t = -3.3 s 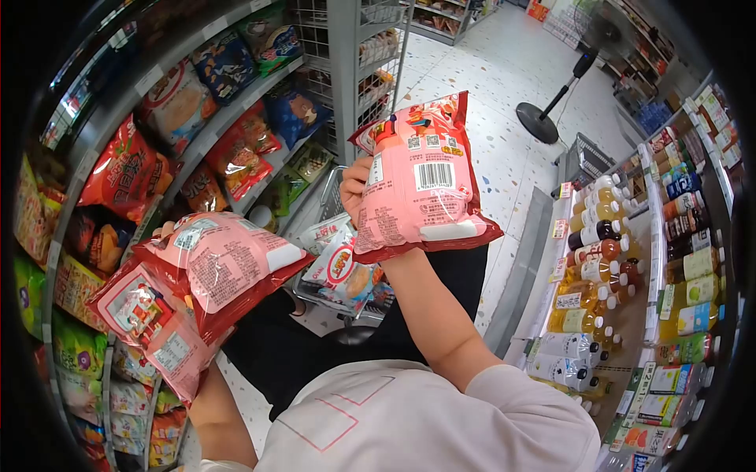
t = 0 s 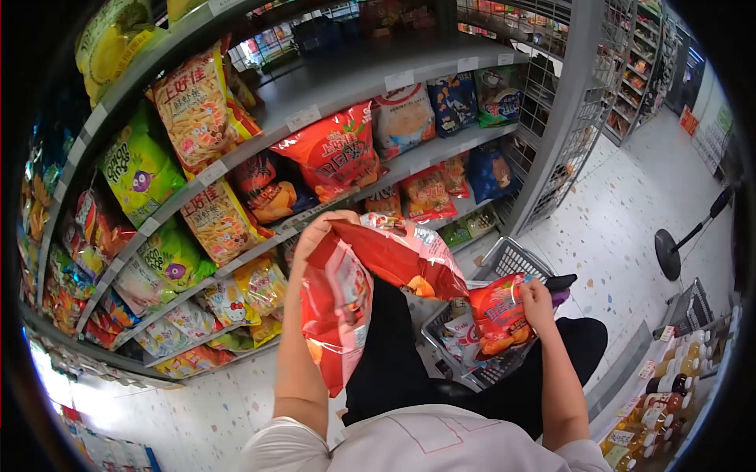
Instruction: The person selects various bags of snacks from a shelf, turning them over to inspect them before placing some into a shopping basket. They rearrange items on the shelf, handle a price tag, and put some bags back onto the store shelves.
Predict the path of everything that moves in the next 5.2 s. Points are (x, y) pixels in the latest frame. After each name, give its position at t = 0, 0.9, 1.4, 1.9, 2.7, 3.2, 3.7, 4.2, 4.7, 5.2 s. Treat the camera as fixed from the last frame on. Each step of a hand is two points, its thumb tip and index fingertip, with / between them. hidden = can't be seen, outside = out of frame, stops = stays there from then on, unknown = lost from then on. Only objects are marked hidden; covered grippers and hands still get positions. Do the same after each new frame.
pair of red potato chip bags: (360, 283) (422, 52) (295, 46) (284, 79) hidden hidden hidden hidden hidden hidden
red potato chip bag: (501, 315) (514, 236) (512, 249) (333, 24) (308, 52) (306, 54) (294, 64) (284, 58) (277, 68) (277, 68)
left hand: (336, 223)/(348, 222) (344, 5)/(356, 7) (251, 21)/(257, 12) (260, 21)/(259, 12) (258, 28)/(276, 26) (303, 86)/(280, 50) (289, 102)/(283, 71) (287, 92)/(275, 76) (305, 113)/(291, 88) (394, 297)/(395, 283)
right hand: (523, 285)/(527, 294) (515, 266)/(520, 246) (524, 269)/(522, 243) (360, 30)/(355, 13) (322, 39)/(326, 33) (333, 15)/(317, 36) (307, 24)/(300, 40) (291, 25)/(283, 42) (318, 26)/(321, 29) (531, 320)/(534, 306)

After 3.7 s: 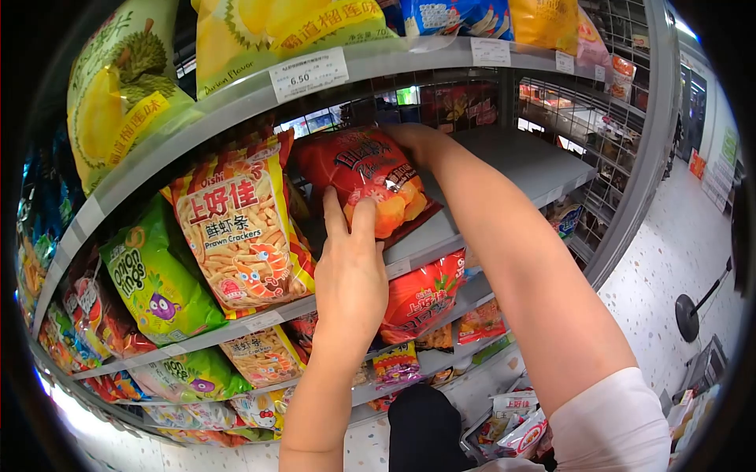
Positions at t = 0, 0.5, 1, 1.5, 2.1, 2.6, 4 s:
red potato chip bag: (366, 177) (353, 165) (344, 178) (344, 178) (344, 178) (344, 178) hidden
red potato chip bag: (569, 436) (569, 436) (569, 436) (567, 427) (594, 406) (576, 417) (371, 174)
left hand: (372, 247)/(368, 204) (368, 228)/(354, 204) (406, 281)/(391, 245) (453, 431)/(455, 419) (563, 441)/(568, 409) (526, 404)/(526, 412) (439, 433)/(434, 419)
right hand: (375, 114)/(363, 133) (355, 113)/(343, 133) (428, 149)/(417, 144) (573, 431)/(576, 418) (620, 379)/(619, 379) (608, 350)/(595, 369) (395, 208)/(389, 157)

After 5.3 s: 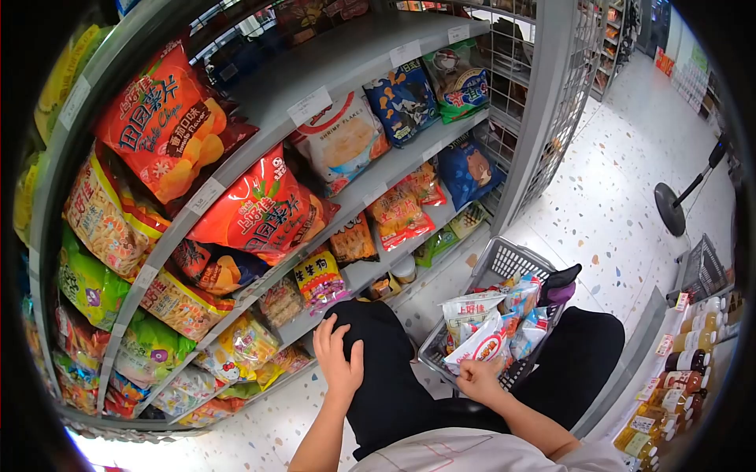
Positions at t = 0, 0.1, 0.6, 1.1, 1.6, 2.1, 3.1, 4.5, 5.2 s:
white and yellow corn roll bag: (470, 314) (470, 314) (470, 314) (470, 314) (470, 314) (470, 314) (470, 314) (512, 292) (549, 234)
right hand: (460, 375)/(469, 379) (455, 379)/(465, 380) (435, 397)/(452, 395) (444, 396)/(453, 396) (455, 406)/(457, 405) (469, 413)/(468, 411) (470, 411)/(471, 400) (511, 382)/(504, 369) (602, 267)/(600, 252)

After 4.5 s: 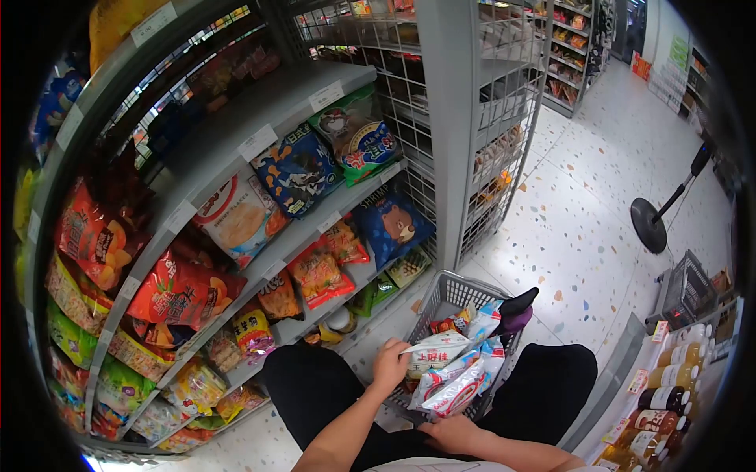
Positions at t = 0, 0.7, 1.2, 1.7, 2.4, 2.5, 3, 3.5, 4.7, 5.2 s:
white and yellow corn roll bag: (435, 353) (384, 340) (389, 340) (420, 382) (419, 370) (417, 362) (312, 387) (314, 391) (317, 389) (320, 404)
left hand: (408, 352)/(408, 346) (287, 289)/(292, 299) (290, 291)/(301, 291) (343, 330)/(353, 313) (343, 318)/(350, 319) (333, 316)/(340, 316) (240, 337)/(243, 310) (229, 347)/(234, 332) (225, 338)/(229, 321) (229, 341)/(235, 330)
right hand: (428, 443)/(423, 429) (491, 366)/(496, 344) (498, 371)/(496, 362) (503, 388)/(506, 385) (508, 380)/(511, 378) (514, 379)/(517, 379) (461, 414)/(462, 393) (418, 433)/(410, 441) (417, 430)/(419, 437) (428, 404)/(416, 388)

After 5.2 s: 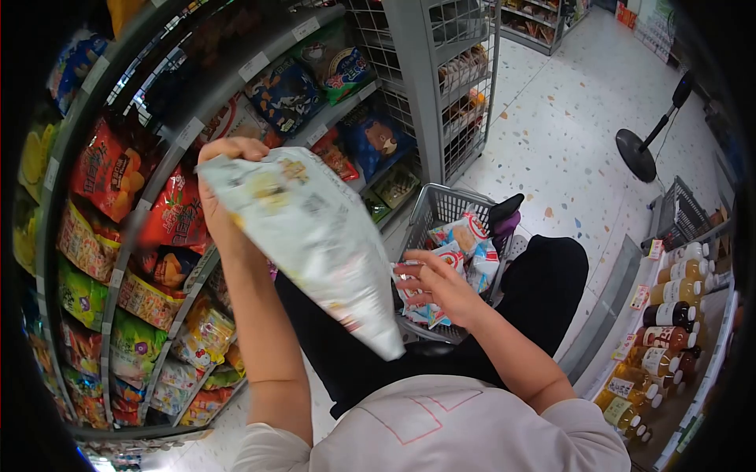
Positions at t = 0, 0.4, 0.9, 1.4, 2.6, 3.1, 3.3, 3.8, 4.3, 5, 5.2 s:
white and yellow corn roll bag: (310, 242) (343, 168) (346, 168) outside outside outside outside (273, 9) stops
left hand: (234, 164)/(240, 152) (336, 70)/(335, 71) (282, 157)/(264, 131) (161, 6)/outside outside outside outside (297, 240)/(287, 211) (310, 274)/(303, 265) stops
right hand: (419, 269)/(408, 263) (396, 250)/(400, 179) (411, 224)/(397, 180) (427, 189)/(411, 154) (438, 200)/(416, 185) (433, 208)/(411, 194) (420, 251)/(405, 237) (449, 284)/(446, 278) (425, 266)/(424, 263) (427, 257)/(432, 250) (424, 260)/(437, 258)

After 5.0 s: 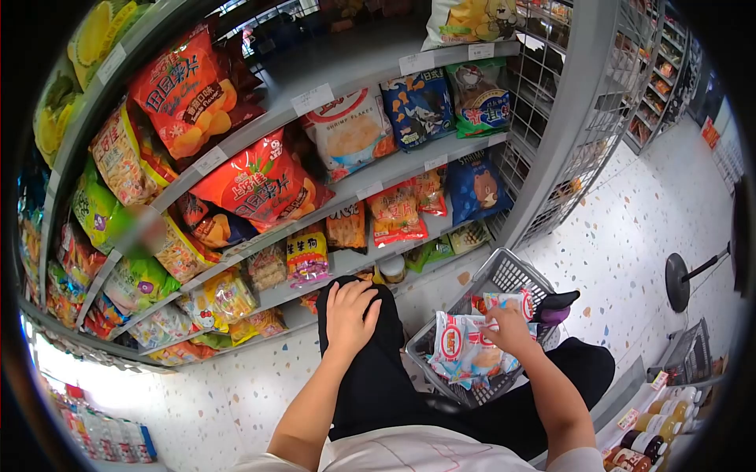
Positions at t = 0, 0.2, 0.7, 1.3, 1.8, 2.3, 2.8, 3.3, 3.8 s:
left hand: (378, 303)/(375, 293) (381, 303)/(377, 292) (377, 293)/(376, 285) (376, 293)/(376, 286) (376, 294)/(375, 288) (376, 293)/(368, 301) (375, 300)/(366, 305) (354, 319)/(348, 318) (352, 334)/(348, 330)
right hand: (485, 326)/(493, 321) (487, 332)/(500, 336) (459, 356)/(464, 356) (458, 367)/(462, 367) (458, 369)/(463, 368) (459, 367)/(460, 366) (446, 365)/(451, 364) (454, 335)/(466, 336) (473, 335)/(473, 316)

